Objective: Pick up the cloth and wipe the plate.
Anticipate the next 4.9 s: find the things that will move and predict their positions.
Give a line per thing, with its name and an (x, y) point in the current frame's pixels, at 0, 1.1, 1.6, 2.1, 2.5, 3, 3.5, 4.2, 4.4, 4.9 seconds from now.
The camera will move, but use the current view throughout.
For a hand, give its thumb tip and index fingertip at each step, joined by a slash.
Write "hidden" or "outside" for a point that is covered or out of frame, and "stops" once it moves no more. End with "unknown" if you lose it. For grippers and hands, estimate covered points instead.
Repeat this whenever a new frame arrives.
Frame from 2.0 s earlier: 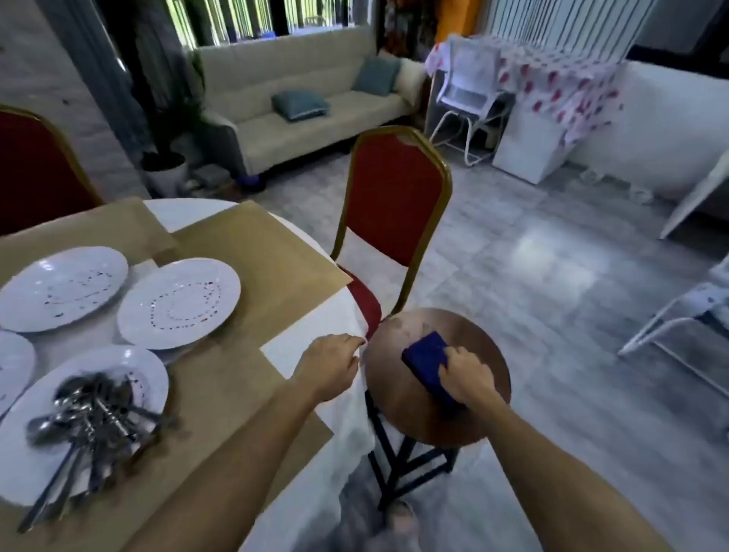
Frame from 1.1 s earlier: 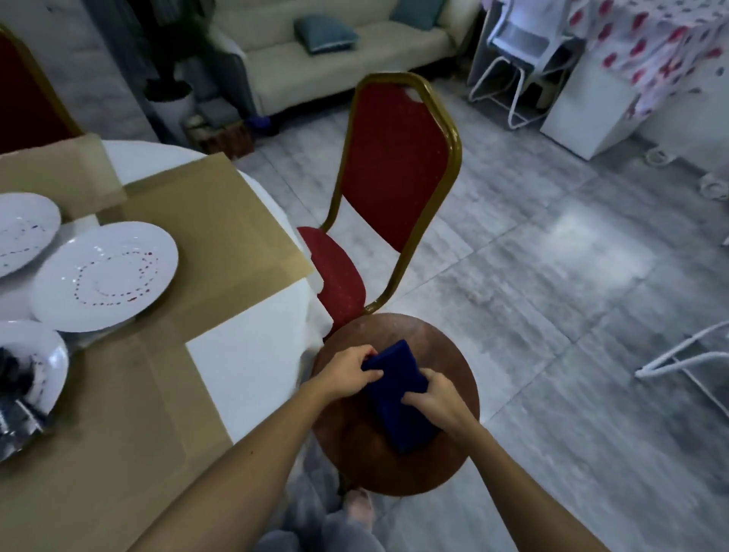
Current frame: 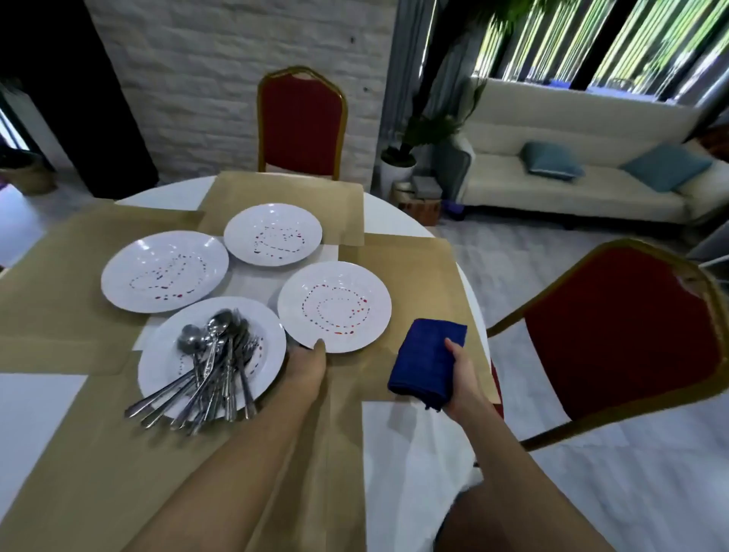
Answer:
blue cloth: (426, 362) (334, 329) (341, 324) (280, 267) (261, 214) (251, 159) (249, 121) (305, 142) (208, 181) (218, 102)
white plate: (335, 305) (352, 307) (312, 275) (246, 270) (283, 284) (248, 202) (248, 184) (220, 153) (223, 134) (287, 205)
left hand: (321, 340)/(298, 328) (290, 293)/(299, 271) (210, 257)/(217, 229) (119, 244)/(145, 210) (157, 247)/(189, 220) (118, 159)/(145, 137) (112, 132)/(160, 115) (104, 114)/(119, 77) (122, 122)/(135, 86) (133, 134)/(193, 124)
right hand: (440, 340)/(426, 347) (338, 357)/(317, 320) (338, 358)/(326, 311) (256, 292)/(288, 242) (243, 235)/(269, 181) (240, 187)/(243, 133) (235, 147)/(235, 82) (277, 161)/(322, 118) (198, 207)/(205, 179) (226, 138)/(211, 66)

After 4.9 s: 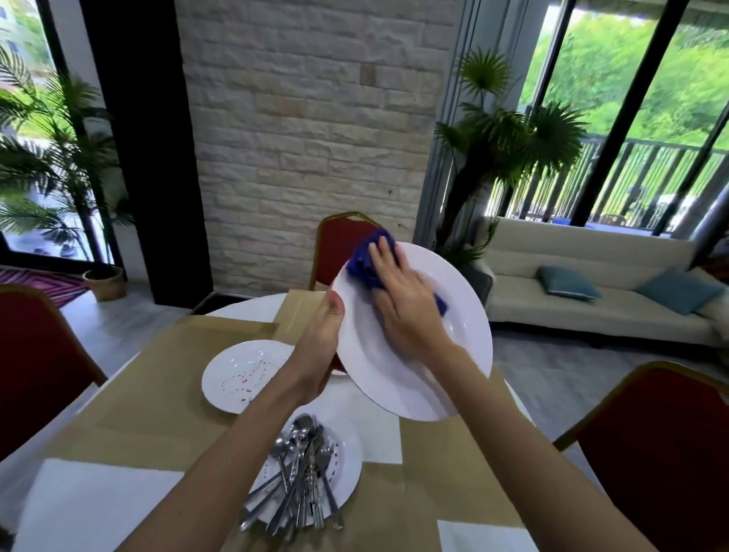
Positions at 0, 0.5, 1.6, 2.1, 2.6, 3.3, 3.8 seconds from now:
blue cloth: (374, 264) (435, 284) (439, 286) (440, 297) (495, 435) (477, 443) (396, 351)
white plate: (411, 330) (361, 283) (368, 301) (397, 325) (429, 393) (416, 423) (415, 441)
white plate: (320, 354) (320, 354) (320, 354) (320, 354) (320, 354) (320, 354) (355, 317)
left hand: (336, 287)/(361, 278) (284, 269)/(294, 274) (299, 271)/(317, 263) (357, 288)/(378, 306) (405, 396)/(404, 375) (386, 414)/(368, 405) (332, 363)/(322, 371)
right hand: (377, 286)/(371, 244) (404, 303)/(413, 286) (441, 278)/(433, 268) (442, 262)/(433, 261) (471, 411)/(466, 415) (466, 421)/(475, 424) (392, 338)/(396, 342)

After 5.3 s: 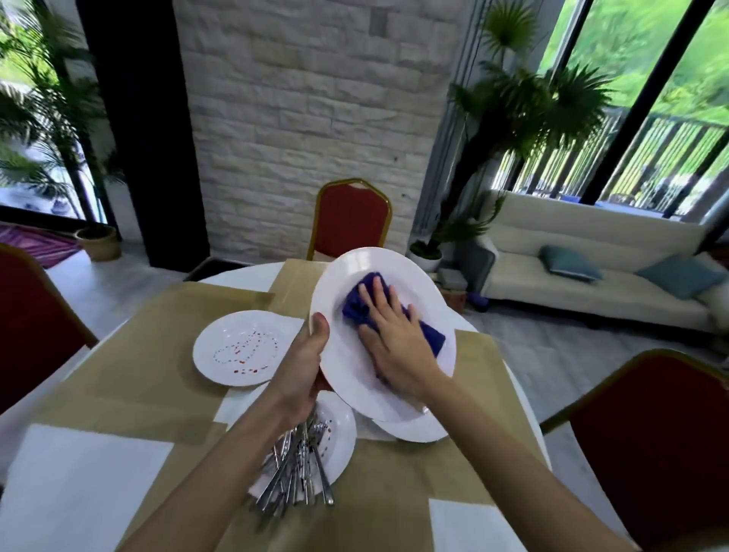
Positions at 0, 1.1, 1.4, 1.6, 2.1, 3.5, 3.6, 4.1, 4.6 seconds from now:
blue cloth: (374, 305) (388, 273) (379, 280) (397, 306) (395, 295) (385, 335) (388, 323) (397, 340) (397, 334)
white plate: (383, 333) (402, 341) (391, 346) (365, 300) (365, 276) (380, 269) (386, 280) (357, 307) (353, 317)
left hand: (321, 311)/(350, 307) (337, 302)/(365, 291) (332, 298)/(354, 292) (313, 282)/(337, 268) (315, 253)/(338, 252) (354, 273)/(367, 263) (364, 296)/(377, 280) (326, 327)/(313, 313) (338, 330)/(327, 319)
right hand: (362, 323)/(359, 284) (383, 290)/(399, 243) (373, 297)/(387, 251) (387, 321)/(401, 286) (382, 309)/(389, 275) (398, 294)/(379, 310) (410, 288)/(381, 302) (383, 318)/(390, 311) (397, 327)/(398, 326)

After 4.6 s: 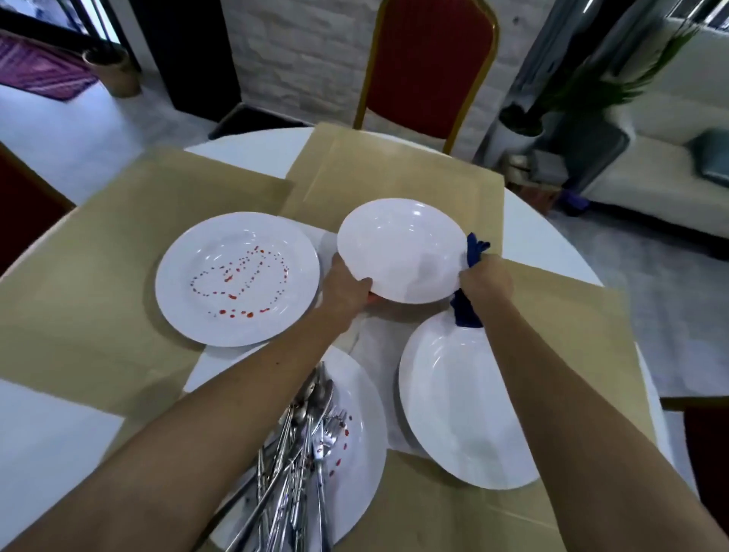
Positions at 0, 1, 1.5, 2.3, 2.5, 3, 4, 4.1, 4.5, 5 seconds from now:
blue cloth: (469, 285) (405, 266) (303, 283) (217, 270) (235, 493) outside hidden hidden hidden (607, 326)
white plate: (403, 250) (418, 256) stops
white plate: (237, 278) (252, 281) (239, 283) (251, 403) (63, 485) hidden hidden hidden hidden hidden
left hand: (377, 274)/(362, 250) (205, 270)/(199, 243) (175, 284)/(166, 277) outside/(134, 305) unknown
right hand: (473, 276)/(473, 270) (414, 269)/(414, 268) (308, 261)/(305, 268) (211, 319)/(180, 203) outside/(206, 418) outside/(225, 505) unknown

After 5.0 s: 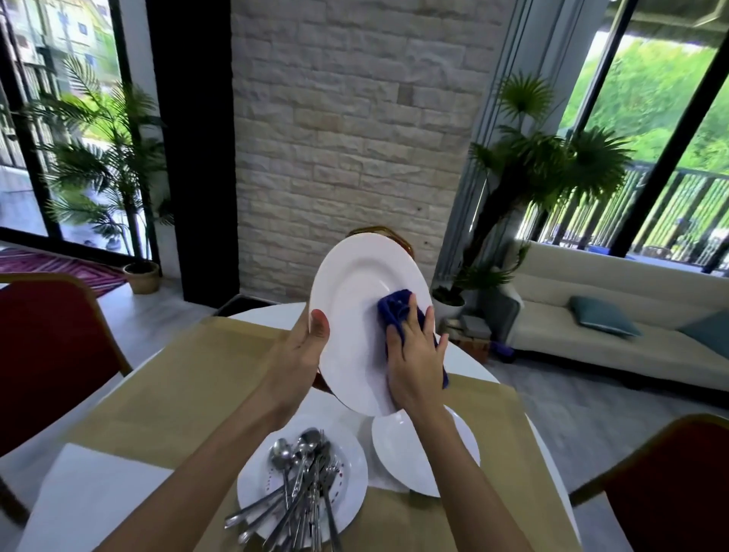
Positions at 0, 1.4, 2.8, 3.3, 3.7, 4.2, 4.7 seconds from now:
blue cloth: (400, 316) (336, 390) (353, 314) (445, 337) (443, 384) (367, 382) (325, 397)
white plate: (371, 324) (342, 341) (368, 338) (410, 324) (365, 348) (293, 357) (274, 375)
left hand: (324, 305)/(347, 295) (286, 295)/(321, 308) (312, 311)/(339, 305) (365, 338)/(382, 324) (312, 342)/(300, 325) (256, 375)/(254, 363) (239, 405)/(239, 399)
right hand: (395, 327)/(399, 297) (341, 417)/(330, 378) (350, 329)/(353, 281) (487, 285)/(428, 302) (411, 358)/(416, 363) (357, 365)/(359, 372) (319, 384)/(324, 388)

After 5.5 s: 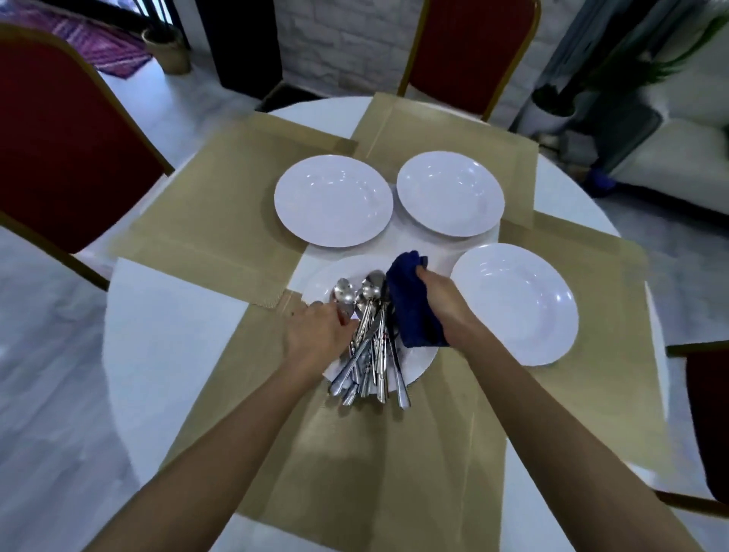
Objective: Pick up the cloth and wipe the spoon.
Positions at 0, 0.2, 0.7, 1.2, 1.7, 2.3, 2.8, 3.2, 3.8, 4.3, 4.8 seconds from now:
blue cloth: (411, 299) (412, 328) (407, 258) (459, 245) (465, 268) (443, 326) (468, 251) (504, 262) (499, 287) (441, 338) (466, 322)
metal spoon: (344, 307) (336, 304) (380, 300) (417, 301) (422, 303) (374, 280) (428, 307) (436, 310) (435, 314) (362, 278) (329, 235)
left hand: (357, 312)/(335, 324) (344, 312)/(337, 325) (384, 295)/(384, 303) (408, 301)/(412, 316) (410, 299)/(422, 340) (394, 283)/(417, 292) (402, 315)/(425, 332) (423, 328)/(417, 324) (405, 324)/(425, 327) (388, 280)/(395, 292) (325, 239)/(320, 257)
right hand: (415, 269)/(404, 283) (409, 296)/(403, 296) (417, 261)/(412, 236) (457, 244)/(451, 228) (460, 243)/(452, 232) (420, 320)/(415, 318) (448, 251)/(458, 241) (483, 244)/(486, 252) (490, 261)/(494, 267) (429, 317)/(428, 309) (477, 297)/(452, 289)

